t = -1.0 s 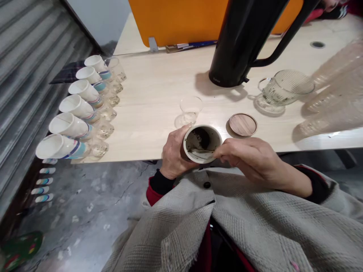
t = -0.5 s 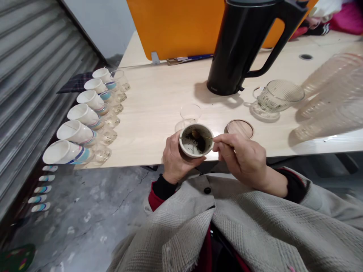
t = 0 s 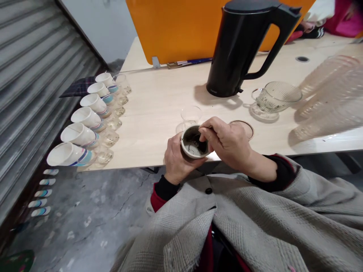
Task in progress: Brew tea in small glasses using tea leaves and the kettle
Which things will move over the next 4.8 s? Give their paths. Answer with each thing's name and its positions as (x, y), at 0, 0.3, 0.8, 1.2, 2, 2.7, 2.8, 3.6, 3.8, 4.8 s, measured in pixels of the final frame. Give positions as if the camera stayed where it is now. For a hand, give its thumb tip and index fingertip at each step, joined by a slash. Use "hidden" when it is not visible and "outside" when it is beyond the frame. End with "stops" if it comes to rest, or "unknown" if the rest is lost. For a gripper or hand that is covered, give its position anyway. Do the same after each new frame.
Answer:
long gold spoon: (199, 139) (201, 135) (200, 135) (206, 133) (216, 133) (211, 135) (213, 132) (214, 133) (206, 138) (219, 116)
right hand: (201, 131)/(202, 136) (203, 126)/(203, 131) (200, 126)/(204, 133) (204, 122)/(206, 128) (241, 131)/(235, 134) (231, 126)/(226, 131) (233, 123)/(229, 129) (230, 127)/(225, 133) (216, 140)/(210, 144) (244, 102)/(242, 108)

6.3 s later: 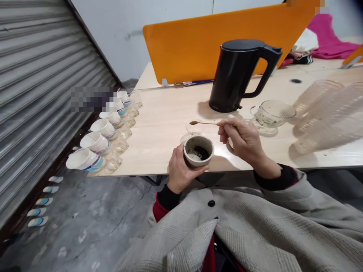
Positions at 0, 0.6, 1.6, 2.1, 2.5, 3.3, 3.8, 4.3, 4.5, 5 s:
beige ceramic tea canister: (198, 153) (196, 152) (198, 153) (200, 158) (201, 158) (203, 158) (201, 156) (198, 157) (198, 157) (206, 157)
round wooden lid: (230, 144) (230, 144) (237, 144) (209, 155) (204, 151) (217, 147) (208, 149) (200, 151) (199, 151) (209, 150)
long gold spoon: (209, 123) (297, 109) hidden hidden hidden hidden hidden hidden hidden hidden
left hand: (207, 166)/(187, 143) (205, 164)/(186, 142) (208, 167)/(187, 143) (214, 171)/(195, 144) (214, 170)/(194, 144) (212, 171)/(196, 146) (213, 172)/(183, 139) (212, 171)/(186, 140) (211, 169)/(186, 140) (211, 175)/(185, 139)
right hand: (223, 125)/(218, 127) (310, 110)/(314, 110) (228, 147)/(230, 133) (199, 167)/(196, 139) (195, 161)/(191, 136) (208, 151)/(206, 133) (198, 158)/(196, 135) (190, 166)/(188, 144) (190, 165)/(187, 145) (205, 165)/(202, 134)

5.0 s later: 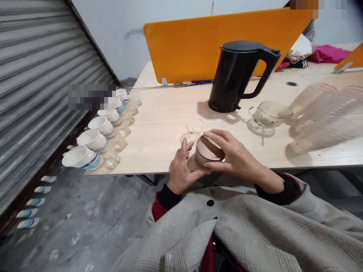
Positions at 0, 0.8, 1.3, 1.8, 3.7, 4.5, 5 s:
beige ceramic tea canister: (206, 155) (192, 105) stops
round wooden lid: (210, 148) (192, 96) stops
black electric kettle: (233, 77) (233, 77) (233, 77) (233, 77) (239, 96) hidden hidden
left hand: (211, 173)/(185, 137) (205, 165)/(199, 145) (205, 165)/(200, 147) (189, 146)/(180, 129) (188, 145)/(179, 132) (227, 162)/(222, 145) (252, 168)/(227, 133)
right hand: (205, 164)/(202, 132) (189, 106)/(187, 91) (187, 108)/(185, 94) (203, 111)/(196, 112) (277, 79)/(284, 90) unknown

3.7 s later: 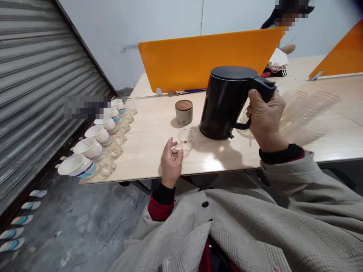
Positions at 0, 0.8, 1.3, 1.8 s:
black electric kettle: (225, 103) hidden hidden (250, 137)
left hand: (182, 150)/(173, 138) (216, 163)/(210, 147) (237, 167)/(216, 136) (242, 165)/(227, 146)

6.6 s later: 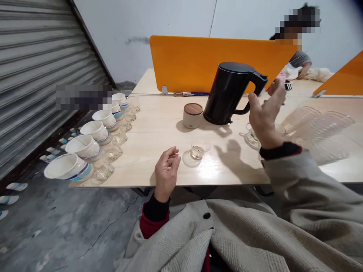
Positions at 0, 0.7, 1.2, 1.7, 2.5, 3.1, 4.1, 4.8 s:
left hand: (179, 156)/(176, 148) (194, 157)/(191, 145) (191, 158)/(188, 146) (190, 158)/(187, 147) (191, 158)/(187, 148) (190, 157)/(187, 147) (187, 157)/(185, 146) (186, 158)/(185, 147)

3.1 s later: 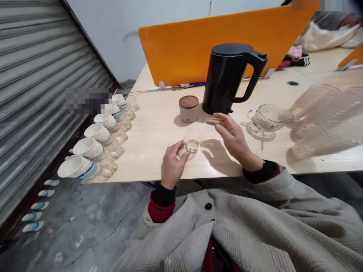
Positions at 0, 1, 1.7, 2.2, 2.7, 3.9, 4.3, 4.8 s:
long gold spoon: hidden hidden hidden hidden hidden (285, 110) (204, 138) (200, 137)
right hand: (217, 125)/(213, 113) (203, 153)/(206, 137) (204, 152)/(207, 138) (205, 153)/(207, 138) (204, 153)/(207, 139) (318, 118)/(305, 114) (215, 135)/(210, 138) (208, 133)/(205, 137)

